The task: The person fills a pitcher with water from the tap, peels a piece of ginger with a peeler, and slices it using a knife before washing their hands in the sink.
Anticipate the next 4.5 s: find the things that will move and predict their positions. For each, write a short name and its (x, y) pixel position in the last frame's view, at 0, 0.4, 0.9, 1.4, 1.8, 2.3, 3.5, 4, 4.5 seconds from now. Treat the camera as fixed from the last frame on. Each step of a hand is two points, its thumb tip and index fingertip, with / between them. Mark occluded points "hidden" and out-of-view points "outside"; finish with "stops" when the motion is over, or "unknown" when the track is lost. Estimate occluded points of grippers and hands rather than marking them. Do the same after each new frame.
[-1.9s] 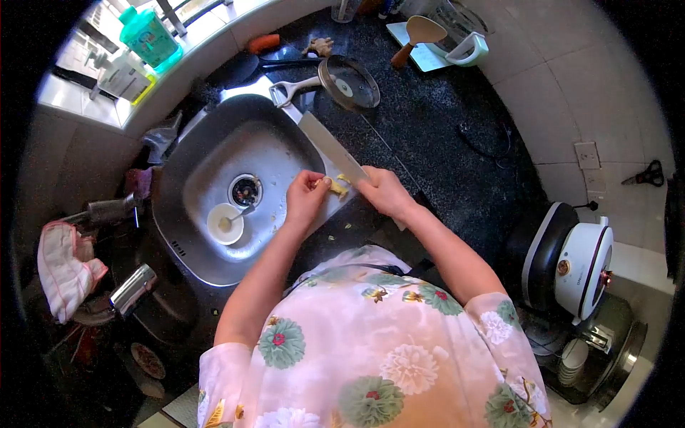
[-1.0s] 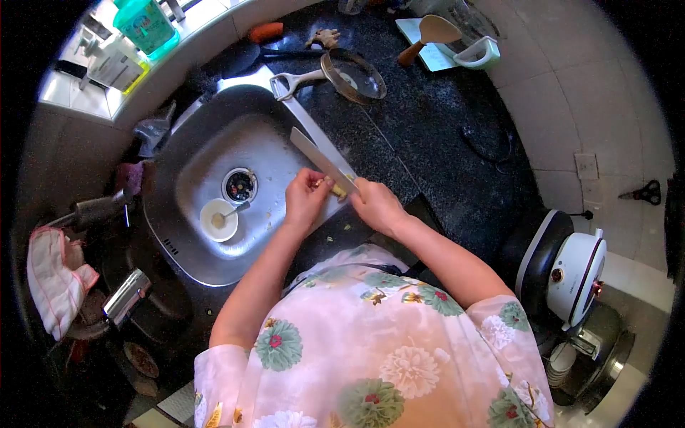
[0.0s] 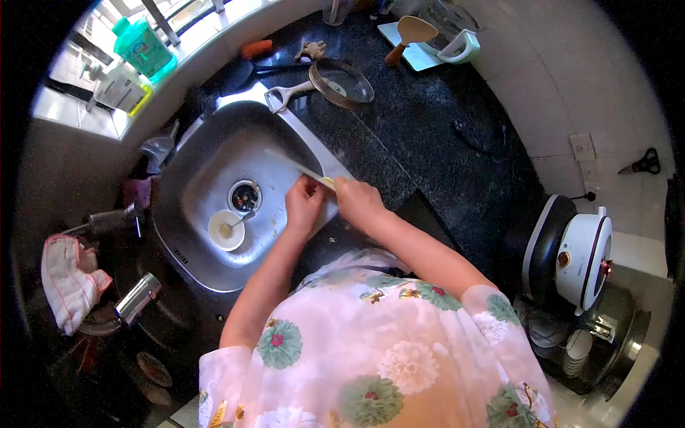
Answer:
cleaver with white handle: (307, 171) (321, 181) (326, 173) (338, 166) (339, 162) (338, 165) (325, 172) (315, 166) (324, 166)
peeled ginger piece: (324, 185) (329, 186) (335, 188) (335, 191) (335, 189) (337, 190) (335, 190) (328, 188) (329, 181)
right hand: (343, 194)/(342, 189) (359, 204)/(359, 200) (359, 199)/(356, 197) (364, 194)/(362, 191) (364, 189)/(366, 182) (364, 191)/(368, 185) (350, 194)/(357, 192) (341, 185)/(346, 181) (353, 189)/(354, 184)

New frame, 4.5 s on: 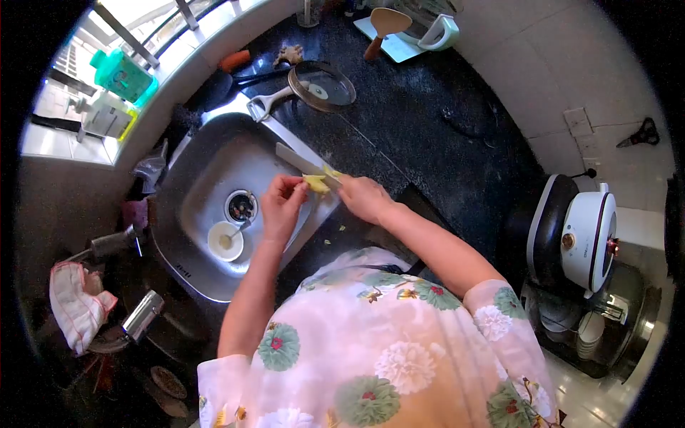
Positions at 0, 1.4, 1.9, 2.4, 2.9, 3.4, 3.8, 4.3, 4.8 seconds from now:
cleaver with white handle: (310, 169) (325, 171) (322, 179) (323, 172) (318, 175) (307, 172) (293, 166) (306, 176) (305, 182)
peeled ginger piece: (316, 184) (325, 200) (321, 203) (327, 193) (326, 193) (320, 189) hidden hidden hidden
left hand: (304, 184)/(302, 184) (317, 197)/(313, 195) (313, 194)/(310, 193) (316, 185)/(312, 184) (318, 188)/(311, 186) (320, 186)/(311, 188) (317, 183)/(308, 186) (317, 187)/(314, 187) (314, 195)/(315, 189)
right hand: (341, 190)/(343, 184) (351, 198)/(356, 197) (352, 201)/(356, 199) (349, 197)/(351, 191) (345, 198)/(349, 195) (336, 197)/(343, 193) (326, 183)/(326, 178) (343, 194)/(343, 189) (342, 201)/(342, 194)

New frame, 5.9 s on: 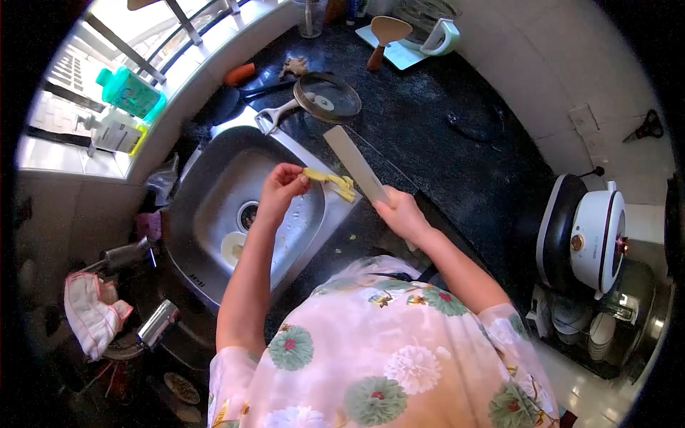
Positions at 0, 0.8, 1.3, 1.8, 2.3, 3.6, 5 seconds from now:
cleaver with white handle: (361, 171) (370, 177) (366, 180) (367, 189) (363, 187) (381, 162) (373, 164)
peeled ginger piece: (319, 177) (308, 141) stops
left hand: (304, 177)/(302, 172) (337, 200)/(341, 192) (334, 199)/(335, 199) (350, 189)/(338, 173) (343, 177)/(336, 167) outside (121, 336)/(123, 312)
right hand: (376, 202)/(377, 197) (384, 206)/(386, 202) (381, 212)/(381, 204) (379, 219)/(379, 219) (379, 218)/(375, 217) (405, 181)/(408, 165) (316, 245)/(307, 232)

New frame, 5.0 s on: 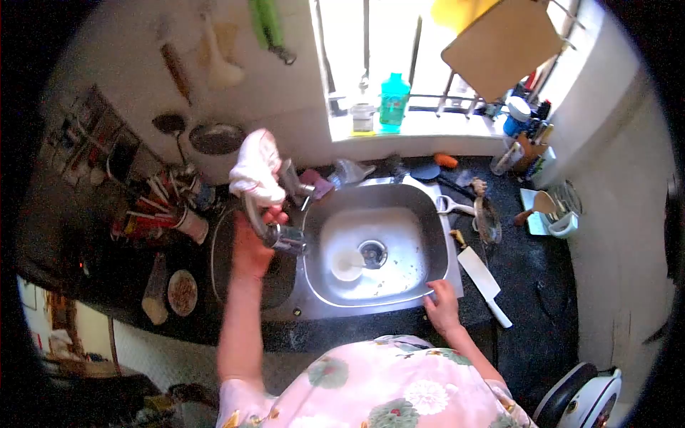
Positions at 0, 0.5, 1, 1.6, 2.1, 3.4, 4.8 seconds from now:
white cloth with pink trim: (257, 168) (236, 135) (432, 257) (432, 246) (367, 188) (260, 177) (260, 177)
left hand: (242, 210)/(264, 202) (211, 111)/(211, 98) (429, 259)/(433, 254) (429, 266)/(434, 249) (335, 147)/(360, 128) (339, 249)/(348, 232) (268, 401)/(268, 396)
right hand: (427, 299)/(431, 287) (430, 290)/(434, 277) (447, 250)/(430, 252) (448, 235)/(432, 241) (417, 251)/(419, 217) (497, 312)/(500, 301) (387, 334)/(384, 318)

